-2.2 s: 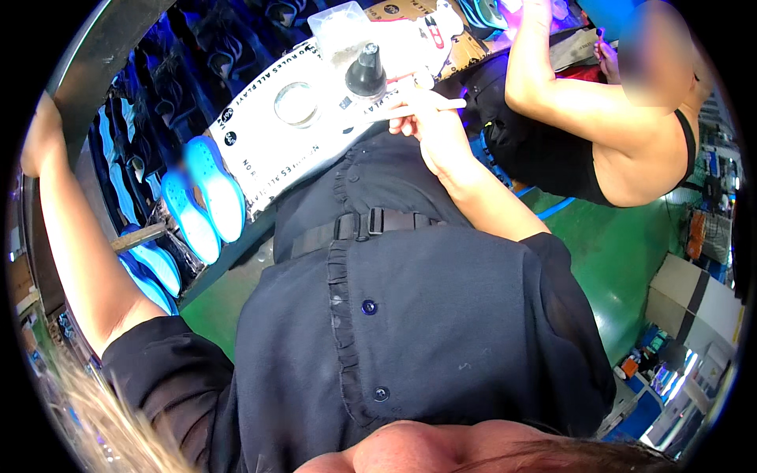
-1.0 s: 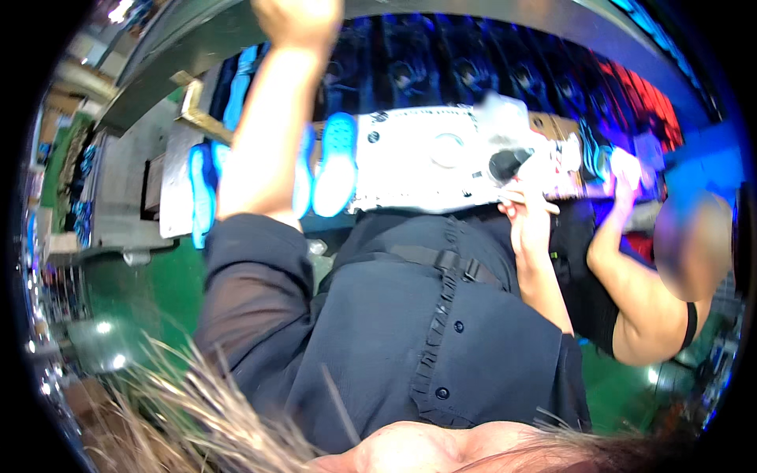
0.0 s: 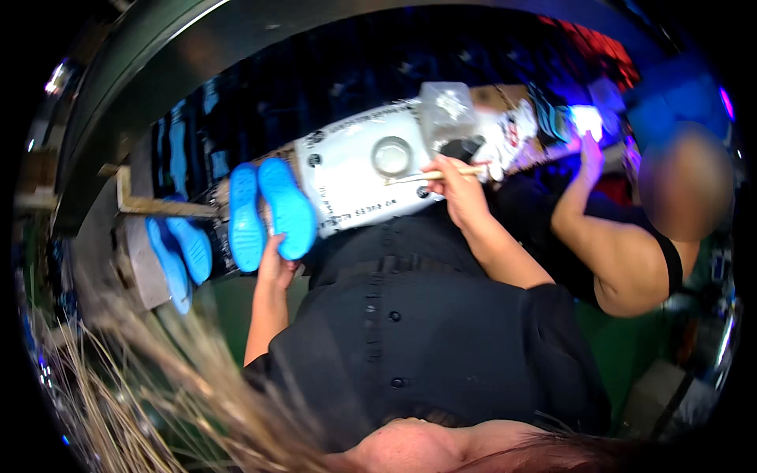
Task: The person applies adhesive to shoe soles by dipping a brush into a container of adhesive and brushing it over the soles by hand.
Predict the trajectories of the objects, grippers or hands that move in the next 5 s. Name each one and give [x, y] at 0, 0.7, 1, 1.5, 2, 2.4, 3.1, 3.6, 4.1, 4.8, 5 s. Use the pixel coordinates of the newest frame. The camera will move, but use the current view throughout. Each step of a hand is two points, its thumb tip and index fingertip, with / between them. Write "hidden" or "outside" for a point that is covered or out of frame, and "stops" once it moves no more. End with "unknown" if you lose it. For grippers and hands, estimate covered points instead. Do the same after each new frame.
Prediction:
wooden-handled glue brush: [435, 175] [421, 199] [416, 199] [423, 200] [411, 209] [412, 212] [470, 197] [474, 193] [466, 185] [451, 185] [448, 183]
blue shoe sole: [286, 207] [274, 135] [274, 132] [277, 132] [261, 148] [251, 171] [247, 111] outside hidden hidden hidden
blue shoe sole: [245, 218] [245, 218] [245, 218] [245, 218] [245, 218] [245, 218] [245, 218] [249, 216] [252, 215] [238, 179] [266, 158]
left hand: [283, 233]/[287, 235] [332, 198]/[311, 176] [335, 201]/[317, 180] [338, 204]/[320, 184] [336, 204]/[317, 185] [336, 204]/[314, 186] [319, 185]/[284, 153] outside [258, 177]/[240, 161] [281, 213]/[269, 200] [315, 204]/[301, 188]
right hand: [441, 159]/[427, 170] [414, 189]/[408, 195] [405, 193]/[403, 198] [413, 195]/[412, 194] [400, 207]/[400, 204] [400, 208]/[398, 207] [451, 180]/[441, 187] [471, 179]/[456, 189] [465, 173]/[450, 181] [453, 168]/[438, 180] [439, 169]/[425, 179]

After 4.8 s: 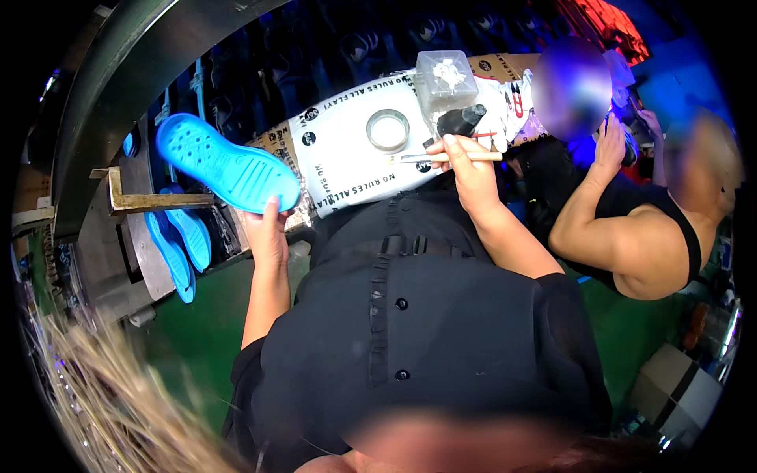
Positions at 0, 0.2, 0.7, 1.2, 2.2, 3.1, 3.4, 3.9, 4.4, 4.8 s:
wooden-handled glue brush: [447, 157] [441, 155] [419, 172] [420, 173] [420, 182] [438, 179] [464, 163] [473, 165] [469, 159] [422, 162]
blue shoe sole: [227, 166] [250, 142] [271, 111] [270, 112] [245, 130] [249, 119] [238, 108] outside hidden hidden
left hand: [272, 196]/[260, 184] [304, 184]/[289, 169] [328, 175]/[313, 157] [328, 178]/[311, 159] [324, 173]/[304, 155] [329, 170]/[313, 153] [320, 159]/[300, 138] outside [304, 170]/[306, 160] [197, 257]/[212, 256]
right hand: [447, 139]/[432, 152] [430, 141]/[417, 151] [403, 167]/[404, 171] [406, 166]/[407, 169] [405, 175]/[398, 173] [425, 167]/[418, 172] [453, 145]/[440, 153] [475, 149]/[458, 159] [476, 140]/[458, 153] [423, 143]/[410, 159]

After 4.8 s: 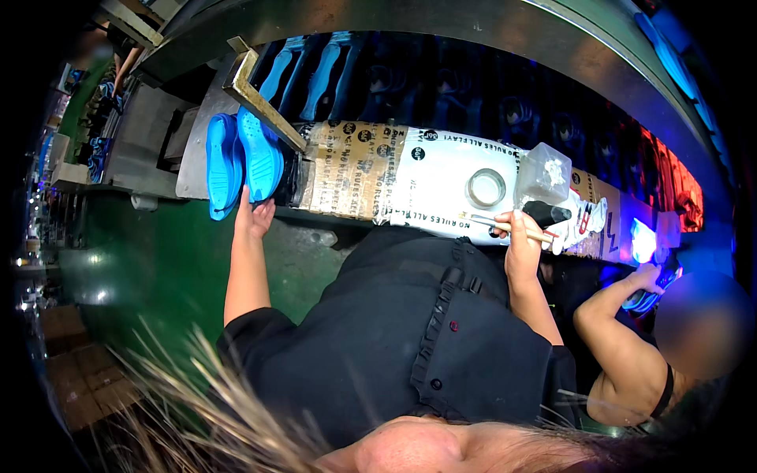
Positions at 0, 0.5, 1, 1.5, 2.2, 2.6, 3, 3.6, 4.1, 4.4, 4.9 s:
wooden-handled glue brush: [509, 227] [512, 230] [522, 208] [509, 200] [533, 217] [494, 228] [499, 230] [495, 231] [496, 233] [490, 235] [546, 243]
blue shoe sole: [259, 154] [261, 204] [365, 166] [364, 162] [408, 115] [448, 117] [455, 118] [447, 125] [447, 140] [439, 165] [496, 78]
blue shoe sole: [273, 166] [283, 193] [383, 168] [376, 170] stops
left hand: [249, 186]/[259, 194] [255, 244]/[257, 235] [337, 211]/[331, 203] [330, 191]/[327, 188] [409, 187]/[395, 157] [433, 193]/[424, 167] [434, 195]/[426, 169] [434, 198]/[429, 175] [438, 196]/[433, 174] [438, 201]/[437, 189] [431, 170]/[414, 118]
right hand: [519, 213]/[500, 219] [519, 214]/[501, 221] [519, 196]/[512, 196] [496, 192]/[496, 193] [540, 206]/[523, 202] [490, 220]/[486, 216] [489, 222]/[487, 218] [487, 226]/[488, 223] [491, 225]/[489, 224] [479, 226]/[483, 226] [537, 221]/[524, 224]

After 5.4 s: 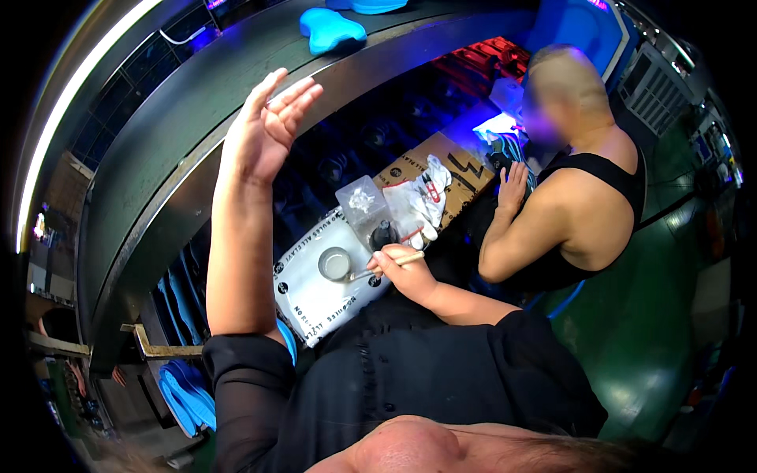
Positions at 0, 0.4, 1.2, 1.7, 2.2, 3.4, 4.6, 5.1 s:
wooden-handled glue brush: [388, 265] [382, 263] [371, 277] [362, 278] [366, 279] [371, 277] [346, 296] [345, 295]
blue shoe sole: [287, 341] [287, 341] [287, 341] [287, 341] [287, 341] [287, 341] [235, 280] [238, 281]
blue shoe sole: [184, 396] [184, 396] [193, 388] [208, 405] [227, 407] [232, 354] [247, 343] [247, 343]
blue shoe sole: [199, 393] [199, 393] [194, 371] [213, 384] [232, 382] [250, 334] [264, 375] [264, 375]
left hand: [276, 86]/[296, 80] [254, 333]/[241, 321] [217, 414]/[224, 413] [239, 421]/[239, 419] [265, 423]/[250, 419] [258, 384]/[251, 381] [292, 315]/[272, 304] [294, 318]/[276, 306]
right hand: [378, 256]/[373, 266] [371, 255]/[367, 267] [365, 264]/[363, 276] [352, 268]/[350, 282] [358, 266]/[355, 280] [358, 268]/[356, 280] [333, 297]/[334, 295] [333, 293]/[335, 295]

